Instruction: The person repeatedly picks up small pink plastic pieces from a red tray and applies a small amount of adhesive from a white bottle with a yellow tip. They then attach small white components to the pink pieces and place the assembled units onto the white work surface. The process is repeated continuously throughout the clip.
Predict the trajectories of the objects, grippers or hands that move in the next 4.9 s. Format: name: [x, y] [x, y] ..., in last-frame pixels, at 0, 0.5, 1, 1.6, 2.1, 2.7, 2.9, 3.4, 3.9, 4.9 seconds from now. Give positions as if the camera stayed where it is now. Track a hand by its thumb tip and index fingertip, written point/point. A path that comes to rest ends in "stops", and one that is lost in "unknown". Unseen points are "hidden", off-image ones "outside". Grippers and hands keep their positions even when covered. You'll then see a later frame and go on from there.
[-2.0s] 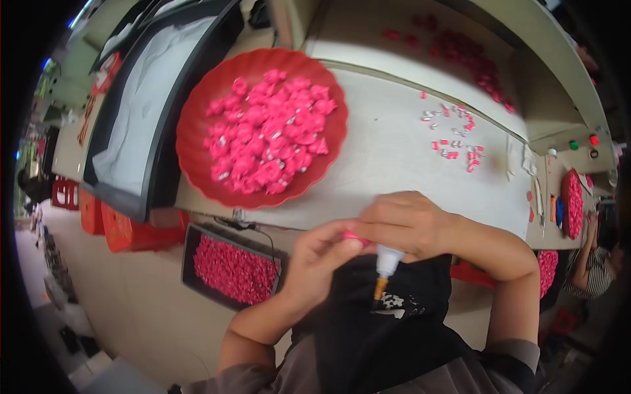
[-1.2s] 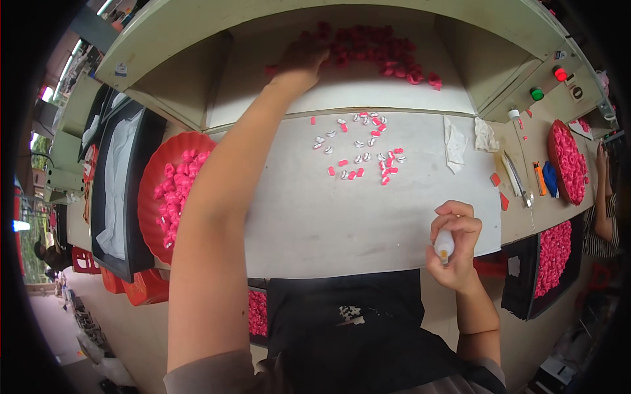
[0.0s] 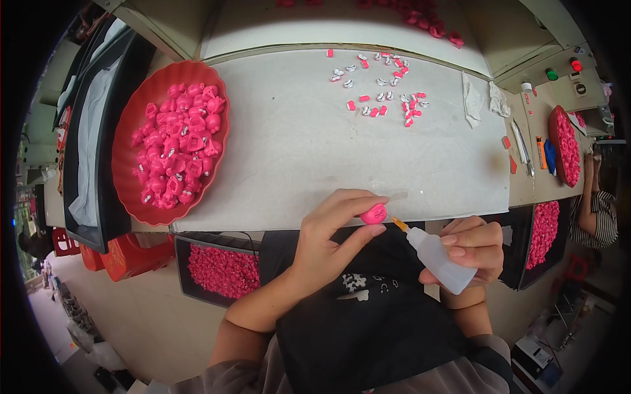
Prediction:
white glue bottle with yellow tip: [440, 260] [440, 263] [464, 155] [428, 127] [412, 223] [410, 258] [397, 262] [323, 263] [281, 200] [481, 194]
pink plastic piece: [373, 213] [378, 215] [343, 196] [350, 196] [357, 207] [369, 240] [358, 244] [291, 248] hidden hidden
pink plastic piece: [314, 2] [314, 2] [314, 2] [314, 2] [314, 2] [314, 2] [314, 2] [314, 2] [314, 2] [354, 152]
small white and pink component: hidden hidden hidden [391, 127] [365, 204] hidden hidden hidden hidden hidden
left hand: [378, 230]/[382, 203] [380, 231]/[386, 207] [347, 212]/[351, 189] [358, 210]/[357, 184] [365, 219]/[363, 194] [369, 245]/[383, 231] [357, 251]/[372, 233] [287, 251]/[298, 236] [172, 154]/[161, 134] [362, 157]/[361, 130]
right hand: [406, 283]/[450, 254] [408, 290]/[452, 257] [450, 164]/[459, 145] [397, 134]/[395, 121] [371, 214]/[371, 199] [372, 249]/[365, 223] [362, 252]/[352, 230] [301, 256]/[283, 239] [255, 211]/[215, 157] [471, 207]/[488, 184]

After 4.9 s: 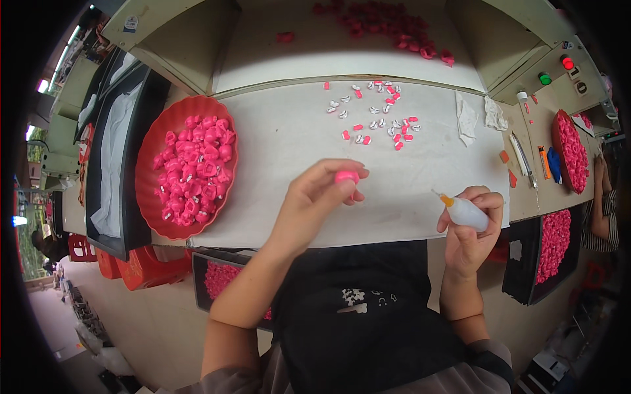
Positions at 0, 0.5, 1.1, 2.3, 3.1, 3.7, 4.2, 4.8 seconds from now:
white glue bottle with yellow tip: [465, 213] [419, 274] [415, 278] [377, 121] [406, 232] [402, 255] [399, 276] [325, 269]
pink plastic piece: [346, 179] [353, 229] [359, 233] [326, 219] [353, 232] [360, 244] [363, 261] [297, 258]
left hand: [351, 183]/[352, 159] [360, 242]/[358, 215] [364, 242]/[364, 219] [332, 232]/[333, 209] [359, 247]/[356, 225] [363, 253]/[370, 234] [362, 268]/[369, 252] [293, 261]/[301, 250]
right hand: [454, 225]/[473, 202] [391, 296]/[429, 270] [387, 296]/[421, 271] [373, 129]/[365, 118] [366, 232]/[364, 223] [368, 252]/[365, 232] [368, 267]/[355, 251] [307, 267]/[286, 252]

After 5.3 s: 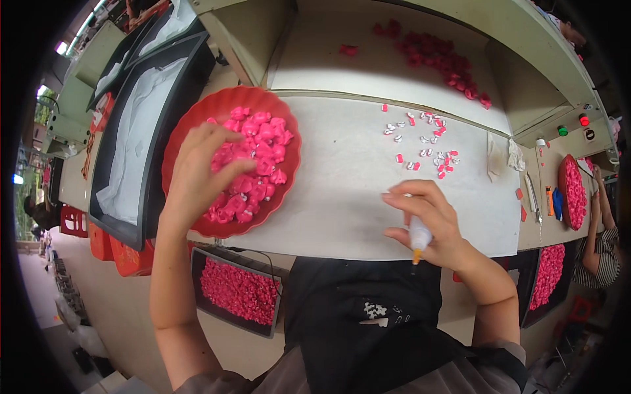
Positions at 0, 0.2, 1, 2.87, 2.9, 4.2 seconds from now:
white glue bottle with yellow tip: [419, 233] [461, 226] [475, 292] [406, 159] [405, 161] [426, 286]
pink plastic piece: [348, 49] [348, 49] [414, 251] [371, 231] [371, 231] [400, 271]
left hand: [245, 161]/[238, 139] [339, 61]/[339, 46] [414, 266]/[420, 242] [374, 243]/[376, 222] [374, 243]/[376, 221] [401, 278]/[410, 263]
right hand: [391, 231]/[387, 196] [442, 228]/[454, 200] [448, 309]/[483, 286] [404, 162]/[407, 154] [402, 163]/[405, 156] [404, 277]/[400, 258]

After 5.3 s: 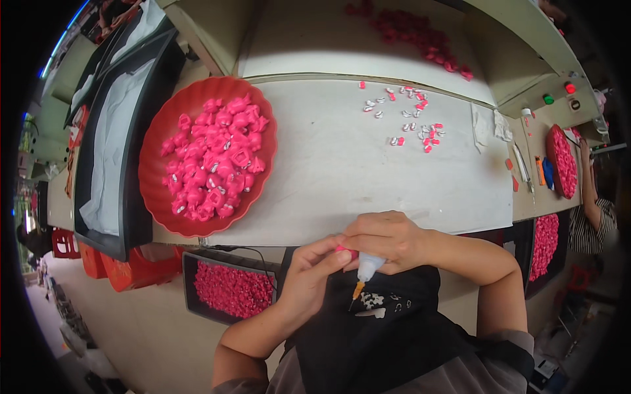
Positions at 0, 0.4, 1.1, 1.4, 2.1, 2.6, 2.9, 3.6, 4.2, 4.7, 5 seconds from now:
white glue bottle with yellow tip: [369, 265] [394, 246] [407, 263] [418, 250] [439, 244] [441, 242] [465, 231] [523, 129] [530, 143] [487, 79] [440, 48]
pink plastic piece: [346, 250] [362, 242] [378, 251] [392, 238] [410, 221] [408, 224] [402, 227] hidden hidden hidden hidden
left hand: [348, 253]/[357, 241] [366, 255]/[370, 235] [381, 255]/[385, 243] [393, 240]/[399, 224] [415, 238]/[417, 200] [415, 241]/[416, 201] [412, 244]/[413, 211] [229, 152]/[230, 102] [356, 13]/[362, 4] [386, 28]/[380, 20] [406, 23]/[399, 18]
right hand: [355, 260]/[352, 245] [363, 252]/[363, 228] [378, 262]/[376, 241] [385, 250]/[399, 228] [407, 235]/[423, 223] [413, 240]/[432, 223] [455, 241]/[472, 216] [529, 115]/[524, 118] [539, 128]/[534, 131] [478, 79]/[481, 72] [429, 42]/[438, 36]

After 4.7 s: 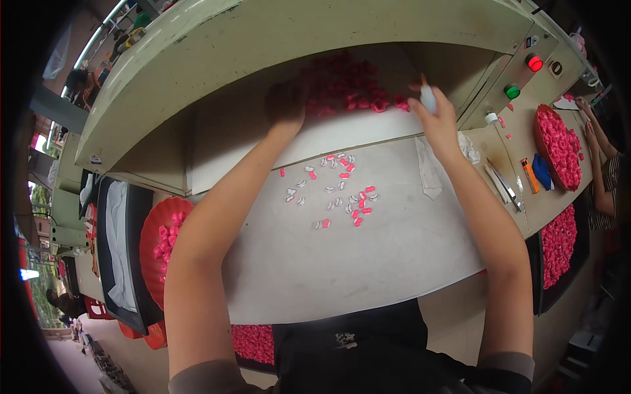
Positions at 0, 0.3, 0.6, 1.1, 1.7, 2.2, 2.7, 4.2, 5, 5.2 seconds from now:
white glue bottle with yellow tip: [428, 98] [366, 84] [389, 97] [440, 131] [417, 283] [392, 347] [368, 350] [391, 201] [361, 330] [357, 337]
pink plastic piece: hidden hidden hidden hidden [330, 284] [322, 308] [330, 308] [319, 299] [326, 313] [329, 320]
pile of pink plastic pieces: [343, 85] [329, 95] [350, 92] [325, 90] stops
left hand: [308, 85]/[301, 77] [322, 72]/[319, 66] [351, 114]/[354, 91] [342, 110]/[349, 95] [320, 285]/[332, 266] [330, 317]/[329, 297] [335, 320]/[334, 300] [325, 310]/[323, 291] [334, 323]/[330, 306] [332, 330]/[338, 313]
right hand: [415, 105]/[420, 92] [350, 84]/[360, 70] [342, 52]/[343, 43] [419, 135]/[426, 116] [410, 295]/[421, 265] [373, 366]/[409, 341] [349, 364]/[377, 349] [383, 204]/[381, 194] [336, 319]/[327, 312] [337, 328]/[326, 318]

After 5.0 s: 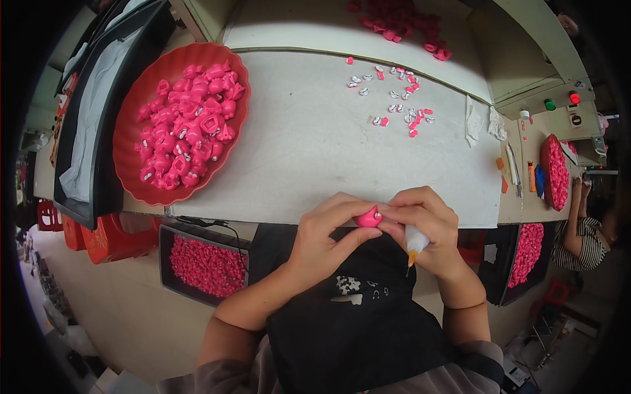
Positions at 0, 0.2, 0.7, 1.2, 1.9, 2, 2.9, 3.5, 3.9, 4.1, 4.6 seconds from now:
white glue bottle with yellow tip: [416, 238] [410, 247] [420, 262] [413, 260] [400, 256] [400, 252] [432, 224] [461, 214] [481, 218] [463, 255] [437, 266]
pink plastic piece: [368, 217] [374, 224] [386, 245] [379, 243] [366, 239] [366, 237] hidden hidden hidden hidden hidden
pink plastic piece: hidden hidden hidden hidden hidden hidden hidden [351, 31] [373, 198] [373, 214] [373, 218]
left hand: [374, 231]/[376, 208] [378, 237]/[384, 218] [387, 253]/[399, 238] [380, 250]/[392, 232] [366, 244]/[379, 228] [368, 244]/[379, 226] [187, 116]/[178, 80] [366, 39]/[358, 21] [376, 212]/[377, 178] [377, 230]/[378, 199] [374, 235]/[378, 207]
right hand: [381, 226]/[382, 210] [378, 237]/[380, 217] [383, 258]/[383, 232] [377, 256]/[377, 230] [366, 253]/[362, 227] [366, 250]/[362, 223] [396, 220]/[409, 195] [448, 219]/[464, 195] [479, 235]/[489, 210] [443, 277]/[476, 247] [404, 285]/[448, 266]

